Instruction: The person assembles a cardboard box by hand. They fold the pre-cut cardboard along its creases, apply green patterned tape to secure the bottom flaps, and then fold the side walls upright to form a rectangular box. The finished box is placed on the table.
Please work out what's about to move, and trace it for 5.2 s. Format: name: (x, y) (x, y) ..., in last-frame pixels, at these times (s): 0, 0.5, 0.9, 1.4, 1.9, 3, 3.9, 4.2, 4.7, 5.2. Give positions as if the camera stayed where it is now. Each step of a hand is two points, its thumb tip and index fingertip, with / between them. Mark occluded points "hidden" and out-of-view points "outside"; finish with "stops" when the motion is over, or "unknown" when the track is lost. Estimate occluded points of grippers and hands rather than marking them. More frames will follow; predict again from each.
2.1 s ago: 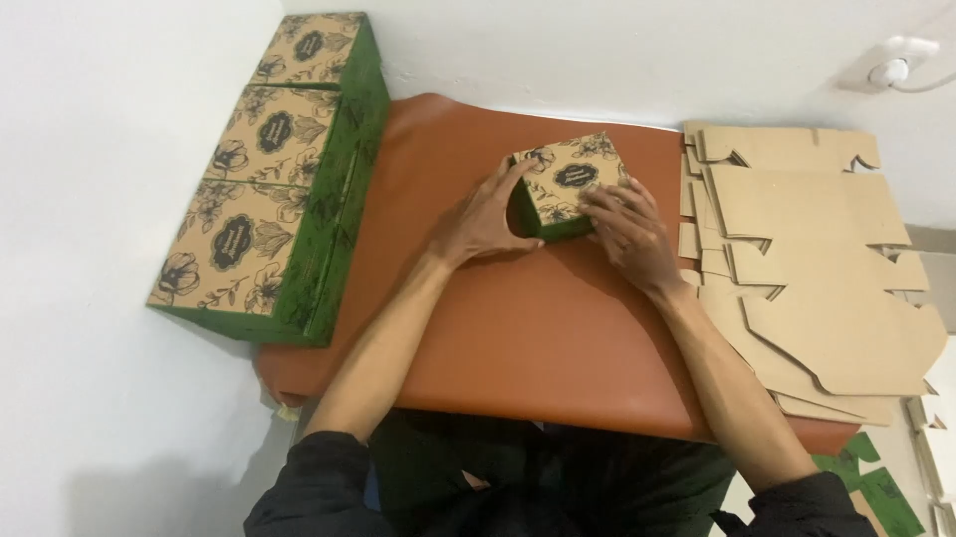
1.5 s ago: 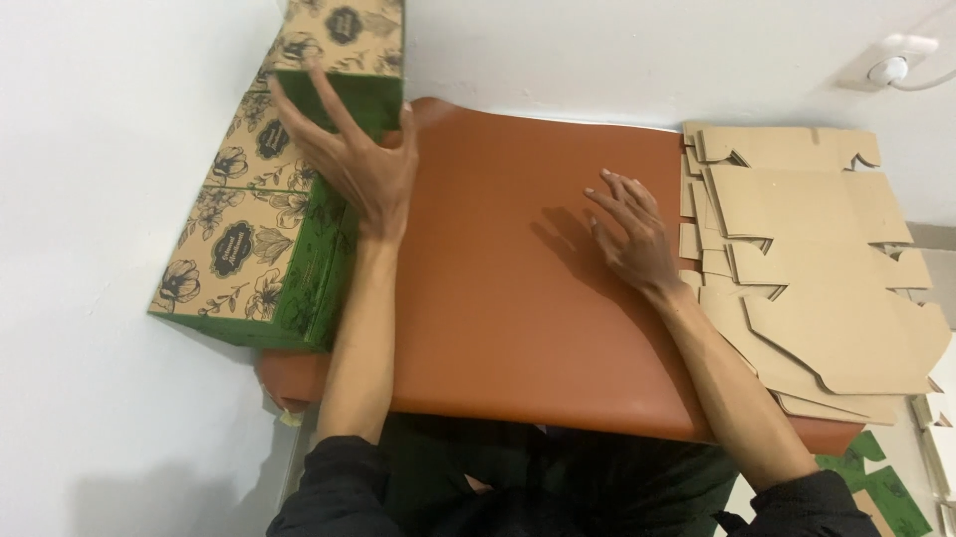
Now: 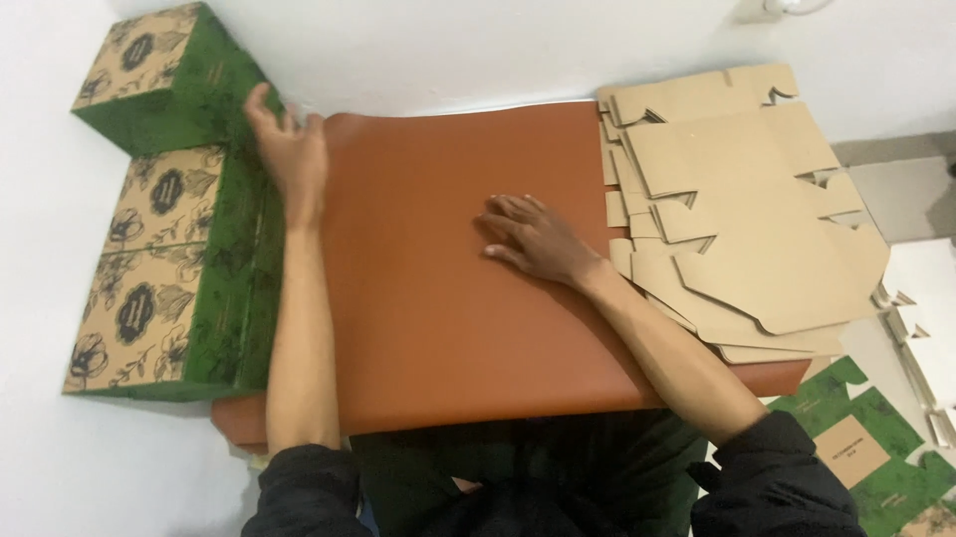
die-cut cardboard box blank: (747, 201) (747, 201) (744, 216) (747, 184) (547, 146) (509, 170) (503, 167) stops
left hand: (317, 120)/(266, 79) (692, 210)/(690, 166) (683, 216)/(664, 142) (672, 190)/(726, 94) (472, 175)/(494, 86) (510, 257)/(497, 209) (508, 252)/(521, 224) stops
right hand: (486, 252)/(479, 216) (482, 252)/(478, 218) (481, 263)/(473, 229) (478, 286)/(463, 239) (473, 326)/(490, 312) (564, 208)/(562, 190) (542, 224)/(538, 213) (545, 226)/(542, 214) (554, 244)/(548, 220) (559, 264)/(549, 224)

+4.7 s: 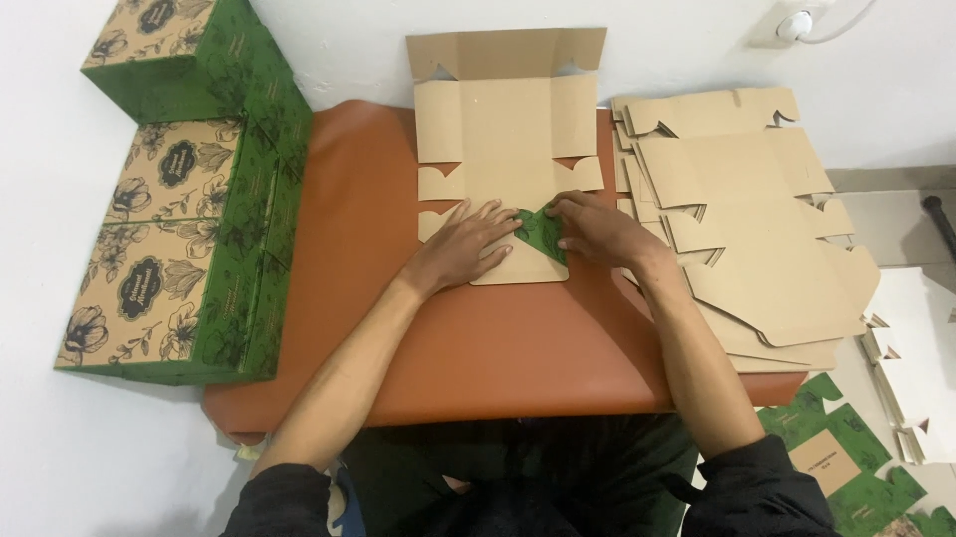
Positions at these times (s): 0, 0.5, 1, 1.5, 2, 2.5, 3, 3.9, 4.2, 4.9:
left hand: (511, 247)/(523, 223) (511, 247)/(523, 223) (447, 194)/(442, 193) (454, 196)/(460, 174) (483, 232)/(489, 206) (459, 207)/(462, 198) (464, 241)/(467, 237) (490, 277)/(486, 228) (475, 247)/(495, 203) (488, 281)/(487, 257)
right hand: (558, 244)/(552, 218) (563, 265)/(553, 223) (534, 239)/(537, 229) (531, 236)/(537, 229) (510, 231)/(535, 225) (509, 235)/(533, 224) (510, 234)/(534, 224) (507, 233)/(533, 215) (550, 213)/(543, 169) (548, 225)/(549, 221)

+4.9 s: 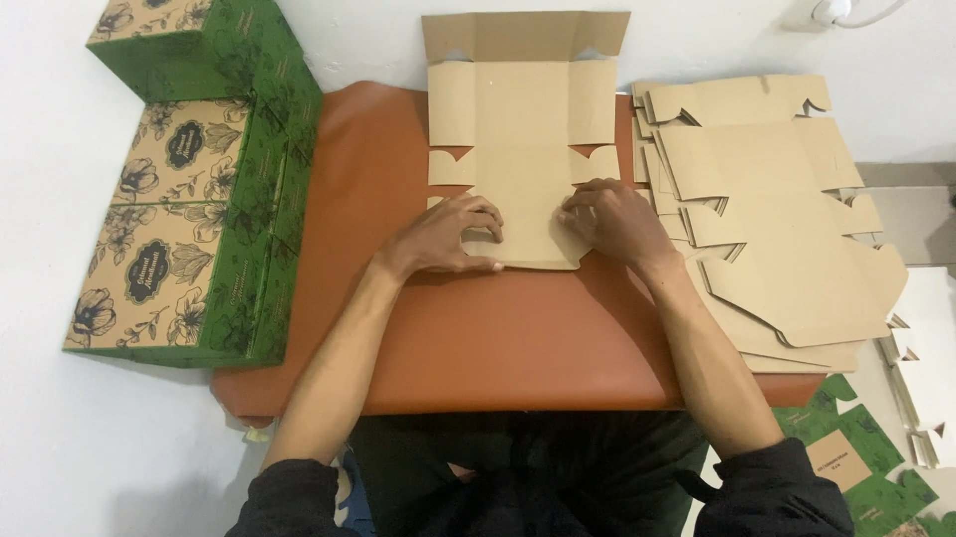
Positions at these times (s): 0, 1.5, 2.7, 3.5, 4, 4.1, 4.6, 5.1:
die-cut cardboard box blank: (524, 145) (524, 144) (521, 178) stops
left hand: (499, 272)/(498, 248) (498, 255)/(494, 242) (508, 234)/(533, 184) (506, 237)/(529, 220) (429, 191)/(425, 175) (430, 186)/(426, 164) (483, 219)/(497, 193) (473, 201)/(486, 190)
right hand: (561, 215)/(563, 211) (551, 264)/(559, 216) (567, 195)/(552, 184) (566, 203)/(558, 201) (555, 206)/(548, 200) (553, 210)/(549, 200) (553, 214)/(542, 191) (550, 209)/(523, 210)

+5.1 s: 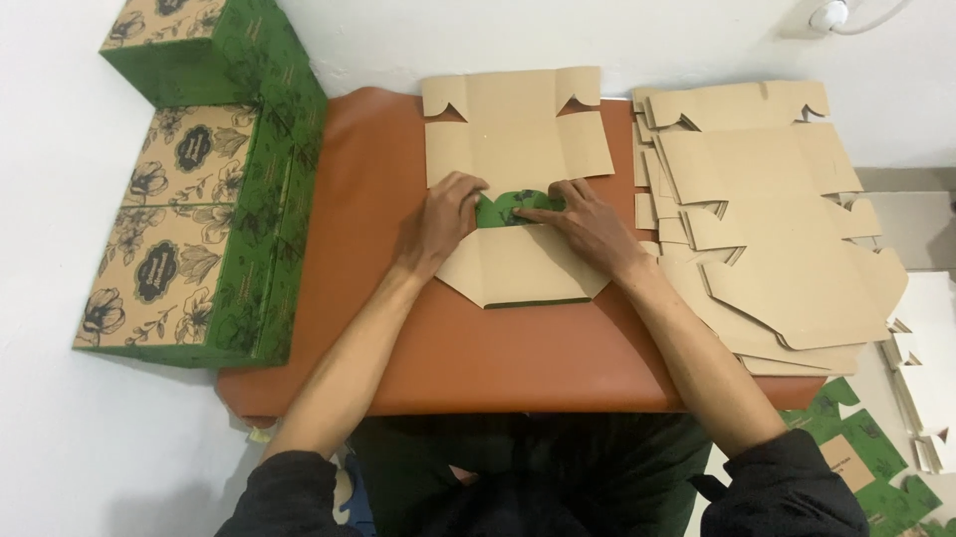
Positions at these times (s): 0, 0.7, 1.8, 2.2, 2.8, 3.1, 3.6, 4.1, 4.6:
die-cut cardboard box blank: (520, 182) (520, 183) (520, 181) (517, 174) (538, 160) (547, 169) (527, 196) stops
left hand: (474, 203)/(488, 192) (474, 220)/(471, 217) (492, 255)/(494, 227) (504, 270)/(510, 263) (471, 207)/(438, 138) (483, 202)/(441, 120) (478, 213)/(453, 165) (523, 230)/(531, 189) (525, 230)/(528, 192)
right hand: (551, 212)/(524, 212) (551, 210)/(523, 214) (590, 208)/(595, 199) (625, 159)/(594, 179) (606, 164)/(612, 177) (619, 153)/(652, 121) (555, 193)/(573, 172) (541, 204)/(556, 173) (527, 216)/(555, 171)

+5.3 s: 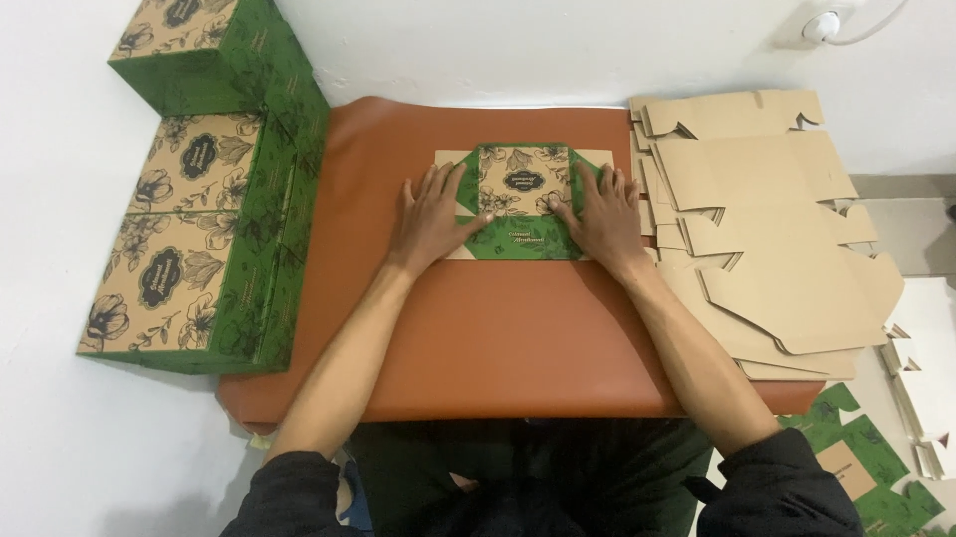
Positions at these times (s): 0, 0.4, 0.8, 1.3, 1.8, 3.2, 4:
die-cut cardboard box blank: (524, 201) (526, 194) (525, 200) (522, 202) (520, 211) (492, 226) (503, 223)
left hand: (492, 216)/(465, 165) (482, 211)/(456, 127) (473, 193)/(465, 183) (452, 242)/(495, 224) (509, 252)/(506, 218) (502, 246)/(485, 214) (476, 223)/(511, 208)
right hand: (548, 204)/(575, 165) (561, 204)/(600, 125) (567, 197)/(583, 189) (575, 200)/(536, 222) (524, 246)/(520, 217) (526, 254)/(536, 246) (513, 280)/(514, 247)

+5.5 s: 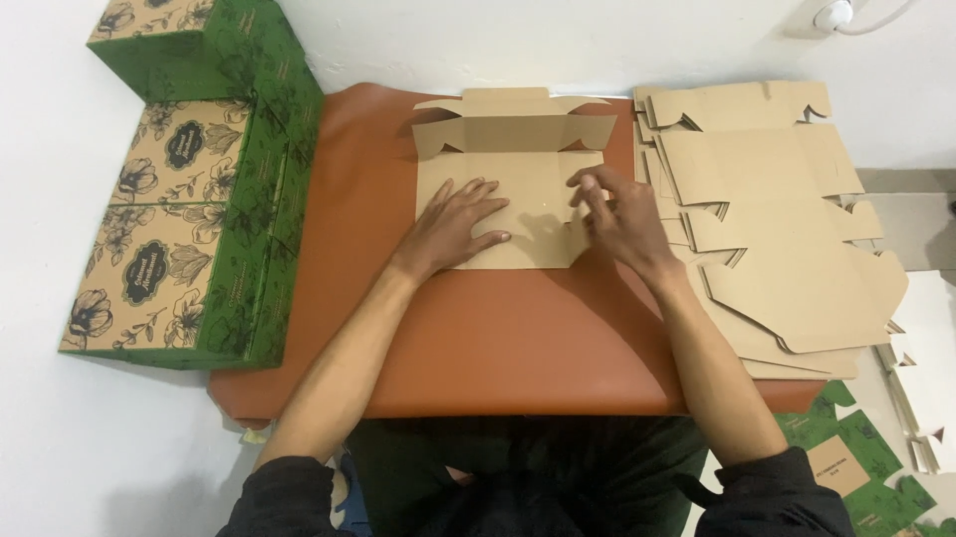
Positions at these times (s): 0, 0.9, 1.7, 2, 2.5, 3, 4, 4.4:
left hand: (508, 235)/(508, 203) (523, 256)/(522, 221) (446, 187)/(420, 227) (448, 183)/(430, 219) (479, 250)/(492, 220) (466, 236)/(470, 218) (481, 277)/(486, 226) (481, 245)/(455, 252)
right hand: (582, 180)/(568, 185) (563, 251)/(559, 244) (528, 251)/(562, 255) (525, 250)/(561, 249) (519, 240)/(546, 249) (512, 257)/(545, 251) (515, 254)/(532, 236) (566, 202)/(587, 226)

